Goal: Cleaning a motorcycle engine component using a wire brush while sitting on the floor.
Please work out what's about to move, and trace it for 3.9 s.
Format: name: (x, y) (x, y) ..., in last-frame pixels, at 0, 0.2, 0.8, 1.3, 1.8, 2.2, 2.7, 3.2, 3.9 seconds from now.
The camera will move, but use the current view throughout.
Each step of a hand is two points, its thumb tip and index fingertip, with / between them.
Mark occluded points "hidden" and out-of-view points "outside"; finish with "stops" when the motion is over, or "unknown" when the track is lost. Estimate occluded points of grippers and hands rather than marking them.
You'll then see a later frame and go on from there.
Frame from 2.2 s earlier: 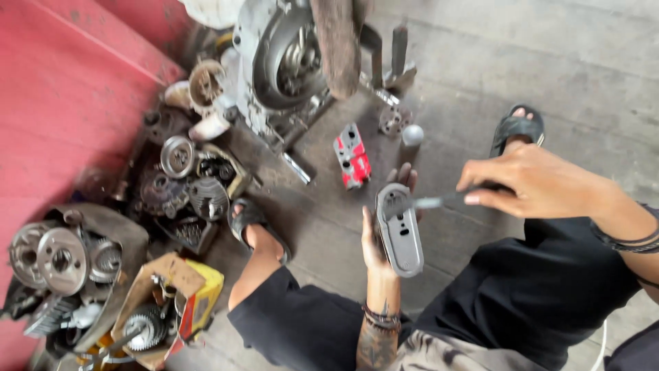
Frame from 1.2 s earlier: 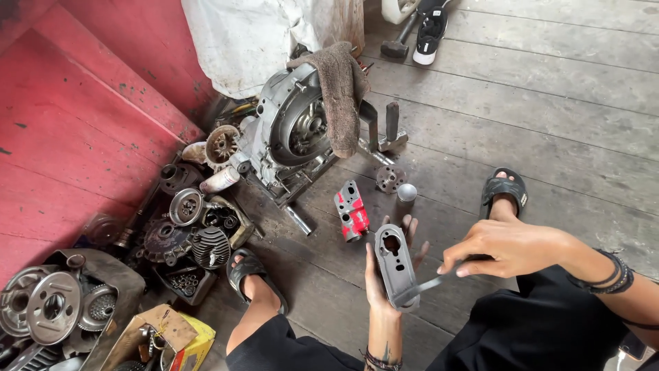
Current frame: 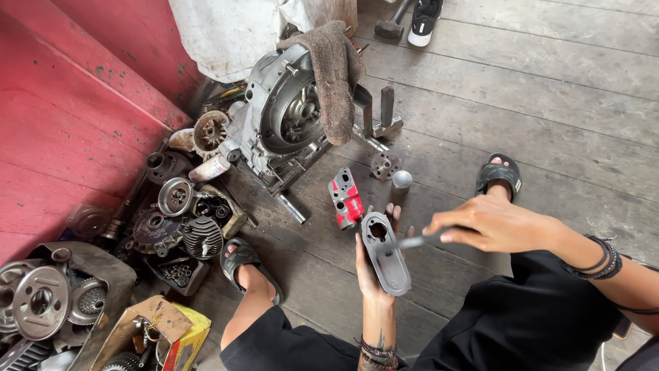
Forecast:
oval metal air filter: (385, 255) (387, 257) (376, 234) (377, 230) (395, 240) (398, 241) (402, 242) (399, 242) (390, 239)
black-handled wire brush: (437, 236) (444, 259) (431, 254) (444, 229) (447, 232) (458, 252) (452, 216) (458, 205) (457, 249)
left hand: (358, 234)/(371, 206) (360, 235)/(374, 208) (350, 207)/(381, 186) (352, 206)/(381, 186) (367, 215)/(395, 195) (371, 217)/(398, 198) (377, 220)/(402, 198) (373, 218)/(400, 198) (361, 218)/(383, 195)
right hand: (444, 239)/(433, 235) (453, 259)/(441, 260) (452, 255)/(434, 250) (467, 227)/(446, 220) (471, 231)/(448, 224) (478, 248)/(458, 249) (469, 216)/(451, 210) (474, 208)/(461, 201) (475, 244)/(455, 245)

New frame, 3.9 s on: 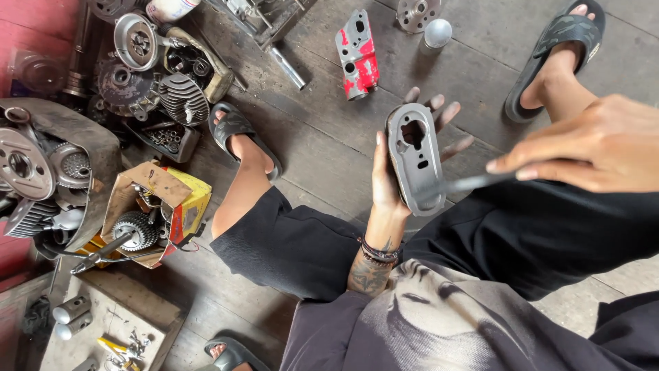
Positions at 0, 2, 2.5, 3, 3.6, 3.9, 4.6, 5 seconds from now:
oval metal air filter: (416, 159) (404, 152) (416, 152) (419, 155) (418, 163) (405, 141) (444, 39) (474, 53)
black-handled wire brush: (505, 175) hidden (503, 131) (504, 159) (515, 125) (504, 154) (518, 13) outside
left hand: (379, 129)/(413, 91) (372, 129)/(394, 88) (393, 126)/(417, 103) (400, 131)/(422, 102) (401, 144)/(424, 105) (382, 118)/(399, 93) (362, 38)/(368, 25) (238, 150)/(236, 166)

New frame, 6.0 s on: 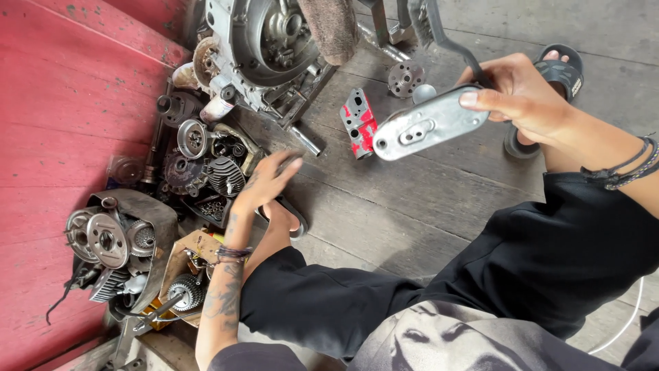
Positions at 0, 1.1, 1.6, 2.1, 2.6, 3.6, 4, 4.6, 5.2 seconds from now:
oval metal air filter: (430, 123) (376, 136) (384, 139) (388, 144) (384, 149) (377, 141) (380, 147) (391, 147) (389, 148)
black-handled wire brush: (472, 62) (439, 123) (455, 90) (438, 131) (458, 81) (456, 116) (444, 156) (441, 162) (439, 146)
left hand: (301, 166)/(296, 162) (359, 137)/(366, 105) (365, 137)/(376, 108) (373, 144)/(372, 101) (370, 147)/(377, 113) (364, 143)/(367, 105) (360, 144)/(368, 109) (369, 137)/(384, 115) (366, 138)/(381, 114)
right hand: (467, 104)/(460, 101) (428, 139)/(443, 131) (425, 114)/(451, 105) (415, 134)/(434, 122) (417, 107)/(444, 97) (417, 131)/(449, 120) (423, 154)/(448, 145) (421, 160)/(439, 155) (423, 143)/(436, 142)

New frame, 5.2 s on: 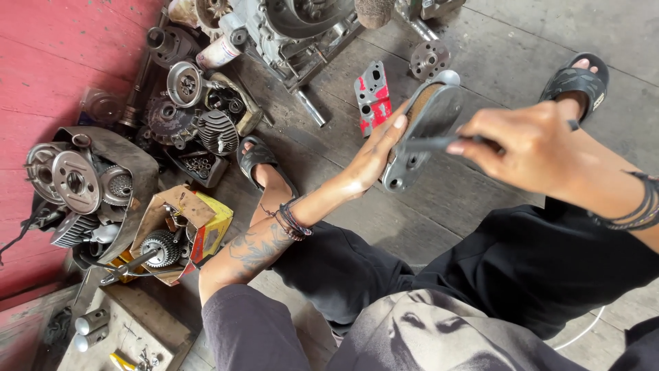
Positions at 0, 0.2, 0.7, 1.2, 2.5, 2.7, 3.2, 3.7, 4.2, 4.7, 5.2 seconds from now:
oval metal air filter: (419, 135) (419, 134) (416, 130) (416, 131) (409, 120) (410, 121) (409, 120) (407, 128) (404, 127) (411, 132) (415, 137)
black-handled wire brush: (476, 141) (480, 147) (508, 111) (475, 155) (483, 145) (480, 151) (480, 150) (479, 157) (484, 148) (533, 100) (542, 94)
left hand: (401, 119)/(415, 96) (401, 120)/(415, 96) (396, 116)/(410, 90) (398, 124)/(414, 88) (390, 118)/(403, 74) (389, 119)/(404, 75) (393, 120)/(398, 73) (396, 122)/(398, 75) (394, 121)/(397, 76) (399, 132)/(407, 85) (392, 134)/(414, 102)
right hand: (459, 135)/(474, 137) (457, 139)/(475, 139) (470, 118)/(492, 125) (450, 152)/(472, 152) (459, 145)/(484, 145) (456, 149)/(481, 148) (459, 149)/(481, 146) (459, 155)/(481, 153) (464, 147)/(487, 145) (499, 99)/(523, 104) (508, 94)/(532, 96)

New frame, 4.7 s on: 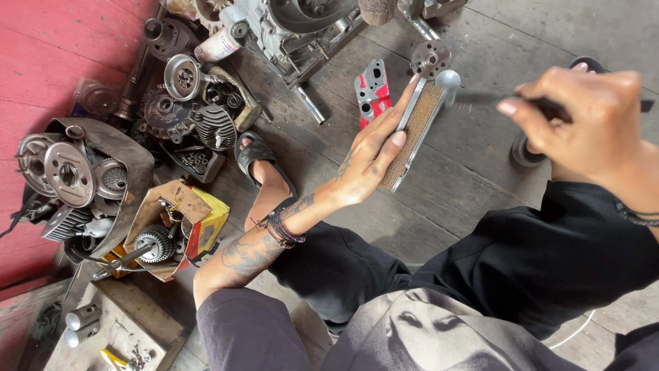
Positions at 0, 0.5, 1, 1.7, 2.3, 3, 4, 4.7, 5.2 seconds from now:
oval metal air filter: (414, 133) (418, 138) (412, 151) (404, 138) (403, 141) (403, 138) (400, 135) (396, 131) (401, 131)
black-handled wire brush: (535, 103) (544, 97) (522, 113) (468, 169) (474, 164) (462, 183) (480, 149) (486, 124) (463, 165)
left hand: (402, 133)/(410, 86) (395, 134)/(418, 103) (407, 139)/(420, 93) (382, 122)/(402, 103) (383, 123)/(404, 107) (380, 122)/(399, 101) (379, 118)/(401, 99) (381, 116)/(396, 96) (386, 124)/(374, 73)
right hand: (502, 101)/(525, 107) (511, 96)/(535, 98) (497, 120)/(510, 106) (459, 175)/(463, 165) (467, 164)/(473, 161) (453, 181)/(458, 176) (463, 159)/(466, 154) (468, 137)/(472, 130) (452, 174)/(454, 166)

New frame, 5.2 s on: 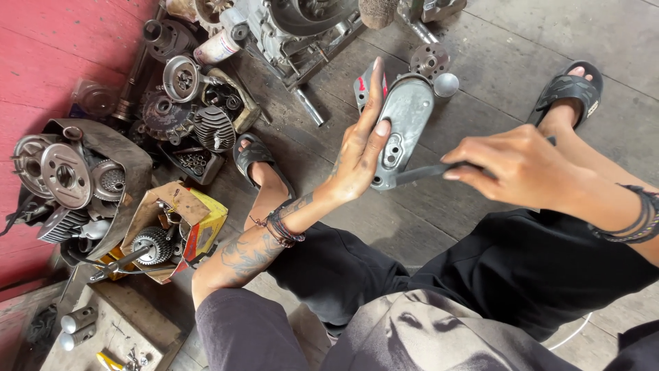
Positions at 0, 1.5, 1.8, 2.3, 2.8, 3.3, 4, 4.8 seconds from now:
oval metal air filter: (402, 131) (401, 127) (396, 123) (388, 113) (388, 115) (400, 124) (403, 130) (402, 124)
black-handled wire brush: (463, 165) (470, 169) (469, 171) (486, 160) (483, 148) (473, 159) (484, 149) (482, 166)
left hand: (386, 123)/(375, 72) (387, 124)/(391, 91) (382, 118)/(385, 88) (377, 115)/(366, 80) (377, 114)/(373, 80) (389, 124)/(379, 89) (389, 129)/(387, 93) (394, 136)/(386, 92)
right hand: (452, 174)/(454, 166) (459, 166)/(460, 161) (458, 171)/(456, 166) (469, 160)/(474, 154) (472, 151)/(473, 144) (461, 158)/(465, 154) (476, 146)/(476, 139) (474, 161)/(477, 156)

